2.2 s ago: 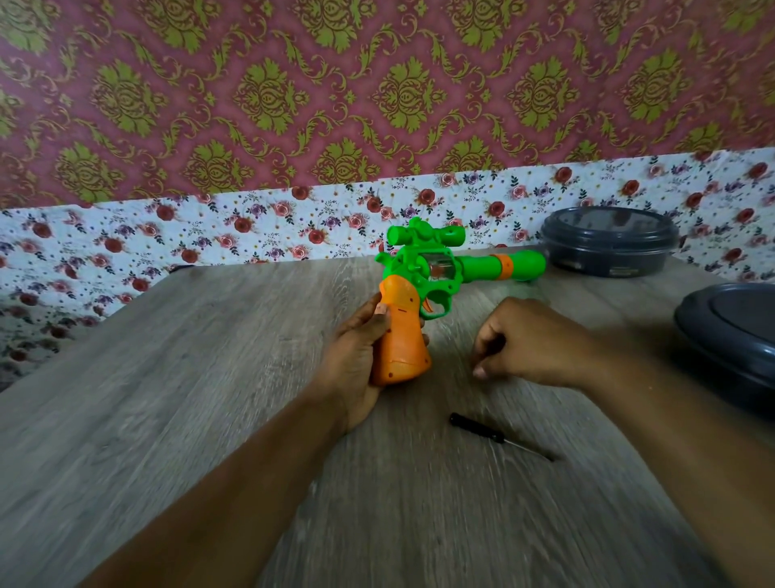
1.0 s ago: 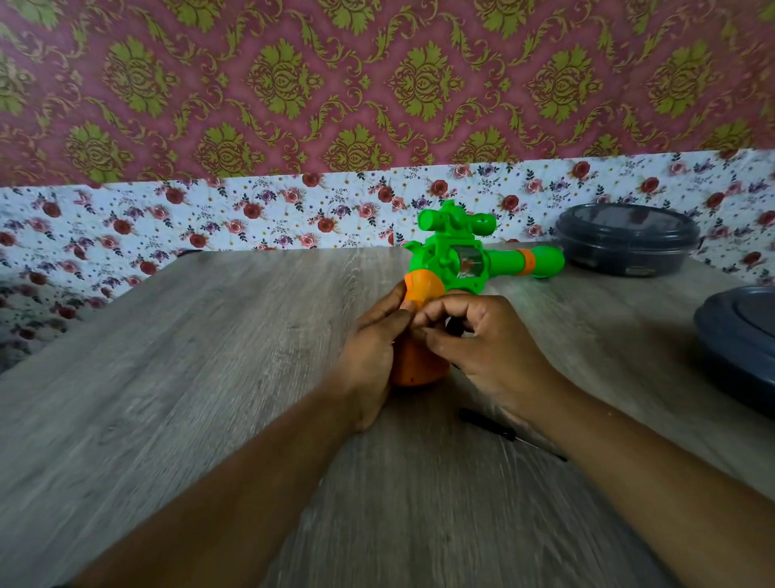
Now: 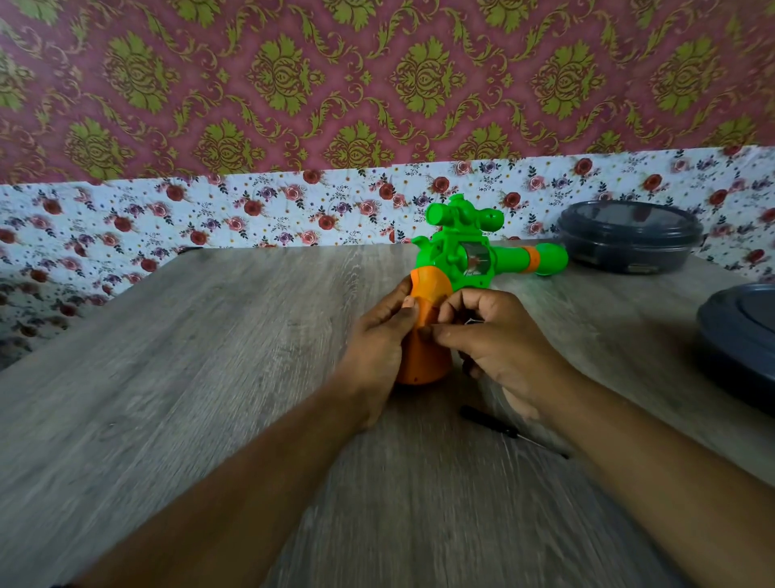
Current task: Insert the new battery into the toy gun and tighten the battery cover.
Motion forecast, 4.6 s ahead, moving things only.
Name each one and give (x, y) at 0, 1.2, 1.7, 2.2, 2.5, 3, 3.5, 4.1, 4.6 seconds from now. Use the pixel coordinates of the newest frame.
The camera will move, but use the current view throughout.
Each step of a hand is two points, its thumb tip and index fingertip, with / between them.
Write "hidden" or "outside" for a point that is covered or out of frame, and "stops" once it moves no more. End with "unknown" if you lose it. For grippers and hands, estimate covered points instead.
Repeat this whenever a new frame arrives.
green and orange toy gun: (457, 263) (428, 266) (433, 272) (419, 275) (419, 275) (419, 272) stops
small black screwdriver: (509, 430) (443, 281) (460, 299) (440, 308) (435, 312) (428, 311) (426, 299) (428, 301) (428, 307)
left hand: (414, 302)/(417, 276) (396, 296)/(417, 281) (403, 299)/(431, 300) (379, 293)/(408, 306) (380, 283)/(412, 296) (380, 282)/(419, 300) (383, 281)/(432, 296) (385, 282)/(439, 296) (390, 284)/(448, 301)
right hand: (423, 328)/(441, 325) (454, 271)/(439, 273) (449, 266)/(449, 292) (430, 311)/(425, 305) (425, 313)/(418, 308) (412, 315)/(407, 313) (423, 291)/(414, 290) stops

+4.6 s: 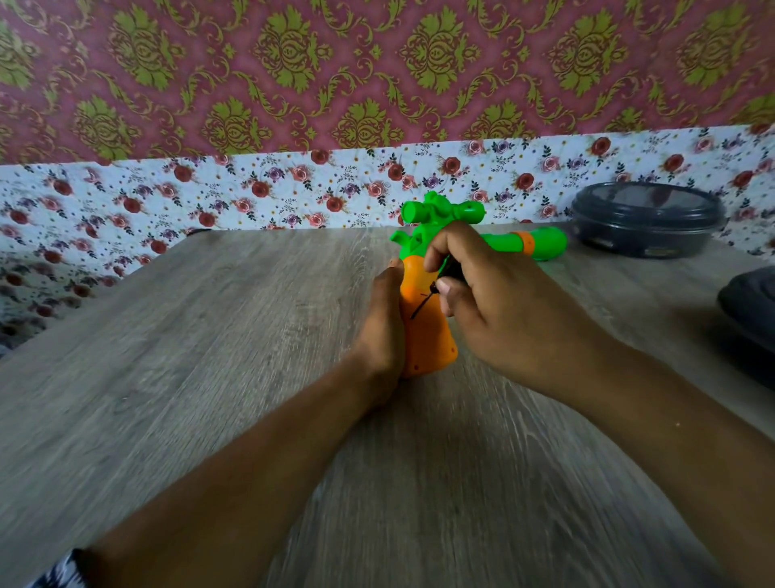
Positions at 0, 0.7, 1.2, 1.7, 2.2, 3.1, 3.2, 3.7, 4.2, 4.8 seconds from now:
small black screwdriver: (438, 285) (433, 289) (439, 297) (437, 304) (438, 302) (429, 306) (422, 308) (425, 306) (427, 305) (418, 314)
left hand: (400, 263)/(458, 281) (399, 269)/(447, 278) (403, 273)/(447, 297) (394, 267)/(447, 283) (391, 264)/(439, 278) (380, 252)/(438, 268) (380, 253)/(442, 267) (387, 255)/(455, 269) (387, 255)/(461, 279) (380, 254)/(450, 270)
right hand: (431, 273)/(422, 264) (424, 287)/(425, 279) (422, 301)/(429, 283) (415, 279)/(457, 303) (420, 277)/(452, 295) (413, 289)/(444, 286) (406, 294)/(446, 292) (411, 286)/(422, 272) (416, 280)/(430, 275) (410, 291)/(466, 315)

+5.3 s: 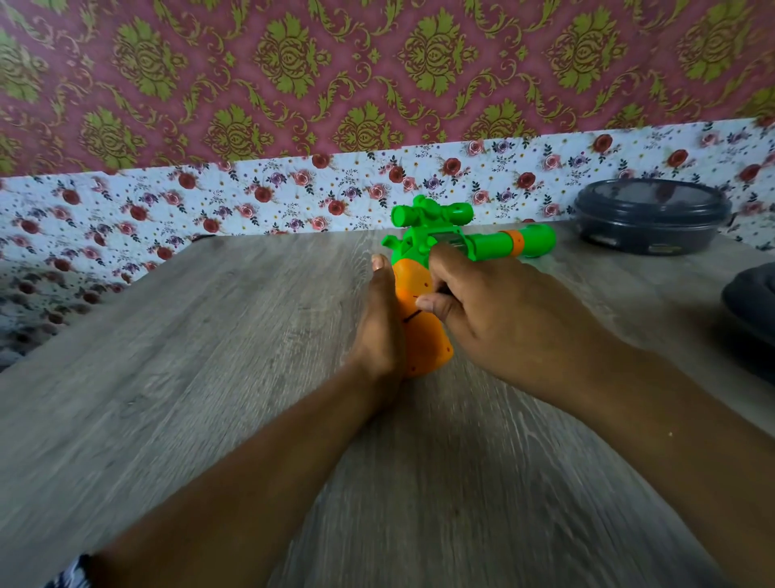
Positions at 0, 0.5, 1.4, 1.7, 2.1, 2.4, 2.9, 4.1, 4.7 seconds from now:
small black screwdriver: (419, 312) (433, 301) (436, 296) (438, 301) (436, 307) (437, 308) (447, 298) (440, 309) (449, 296)
left hand: (382, 257)/(451, 266) (379, 260)/(451, 291) (378, 247)/(432, 265) (392, 240)/(438, 264) (399, 243)/(442, 260) (401, 241)/(447, 258) (397, 244)/(440, 269) (399, 261)/(461, 277) (393, 252)/(439, 273)
right hand: (406, 290)/(428, 286) (414, 302)/(423, 298) (422, 294)/(427, 291) (429, 295)/(440, 298) (420, 284)/(439, 288) (421, 281)/(445, 284) (433, 277)/(454, 292) (413, 286)/(472, 311) (435, 298)/(436, 300)

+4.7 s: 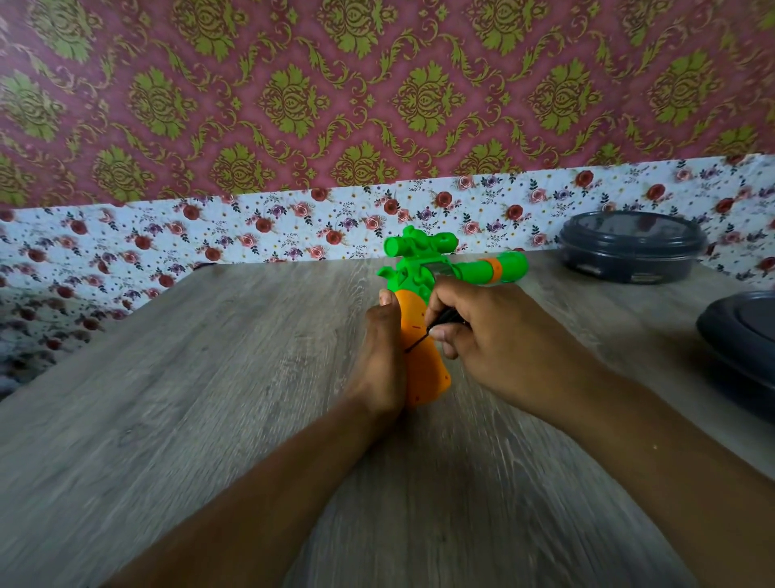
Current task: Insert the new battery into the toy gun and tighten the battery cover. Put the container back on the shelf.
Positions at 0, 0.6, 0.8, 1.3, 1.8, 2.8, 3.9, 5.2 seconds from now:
green and orange toy gun: (429, 278) (427, 279) (425, 279) (425, 279) (423, 278) (412, 289) (400, 301) (399, 297)
left hand: (384, 284)/(429, 303) (387, 278)/(421, 308) (390, 286)/(412, 303) (399, 289)/(408, 303) (393, 293)/(411, 304) (394, 314)/(404, 336) (464, 378)/(450, 339) (444, 380)/(439, 342)
right hand: (424, 328)/(424, 330) (416, 323)/(425, 326) (411, 324)/(424, 321) (409, 321)/(424, 325) (403, 317)/(429, 328) (407, 384)/(426, 317) (487, 336)/(467, 318) (523, 354)/(496, 356)

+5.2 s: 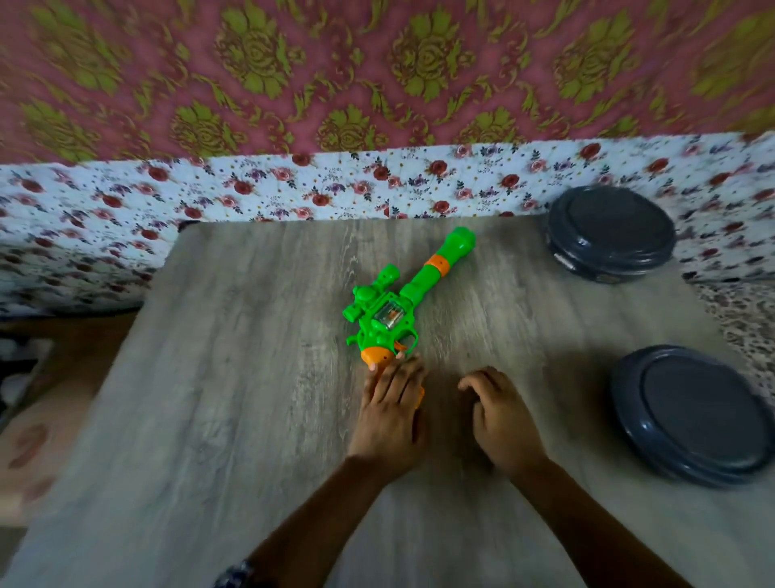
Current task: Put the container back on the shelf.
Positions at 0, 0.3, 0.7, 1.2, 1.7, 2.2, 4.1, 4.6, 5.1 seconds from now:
small black screwdriver: hidden hidden (601, 384) (748, 376) (756, 380) (761, 395) (230, 366) outside outside
round container with grey lid and clear base: (609, 233) (609, 233) (609, 233) (609, 233) (601, 232) (565, 239) outside outside outside
round dark grey lidded container: (693, 413) (693, 413) (693, 413) (669, 426) (671, 423) (651, 416) (177, 399) outside outside
left hand: (423, 416)/(422, 372) (426, 436)/(419, 386) (479, 411)/(459, 380) (593, 285)/(564, 288) (596, 238)/(592, 255) (558, 255)/(554, 266) outside outside outside
right hand: (481, 404)/(463, 393) (487, 429)/(464, 410) (596, 394)/(578, 377) (736, 376)/(734, 371) (745, 364)/(735, 392) (729, 375)/(751, 412) (209, 354)/(223, 383) outside outside

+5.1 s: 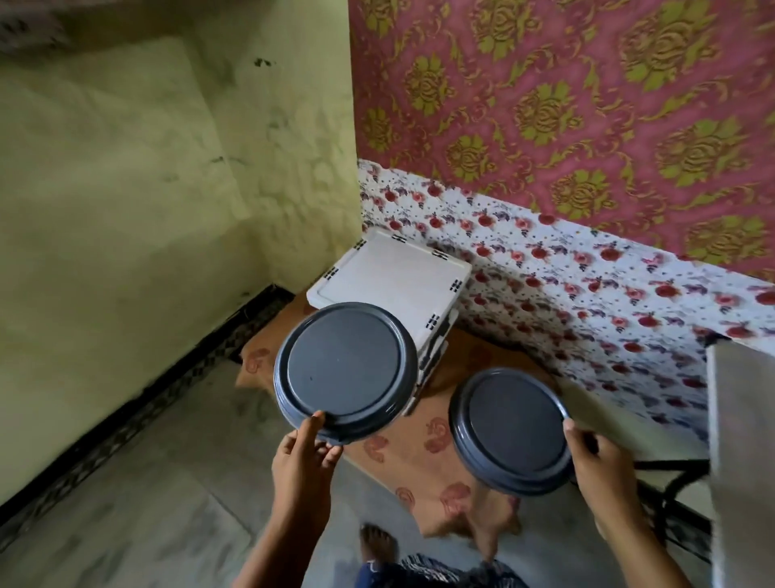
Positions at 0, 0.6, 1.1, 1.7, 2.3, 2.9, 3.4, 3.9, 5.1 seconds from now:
small black screwdriver: (589, 441) (535, 385) (471, 393) hidden hidden hidden (397, 389) (383, 374) hidden
round container with grey lid and clear base: (346, 370) (370, 281) (398, 275) stops
round dark grey lidded container: (512, 430) (475, 359) (426, 356) (387, 382) (355, 376) (356, 359) (364, 350) (368, 348) hidden
left hand: (325, 420)/(320, 423) (347, 297)/(345, 304) (376, 284)/(372, 295) (327, 356)/(330, 363) (329, 375)/(328, 369) (334, 357)/(333, 354) (341, 329)/(354, 332) (319, 324)/(336, 344) (310, 323)/(318, 280)
right hand: (568, 418)/(576, 459) (522, 365)/(514, 391) (466, 377)/(450, 399) (402, 414)/(382, 432) (380, 396)/(365, 415) (385, 384)/(379, 386) (395, 381)/(395, 378) (378, 373)/(375, 375) (341, 258)/(345, 259)

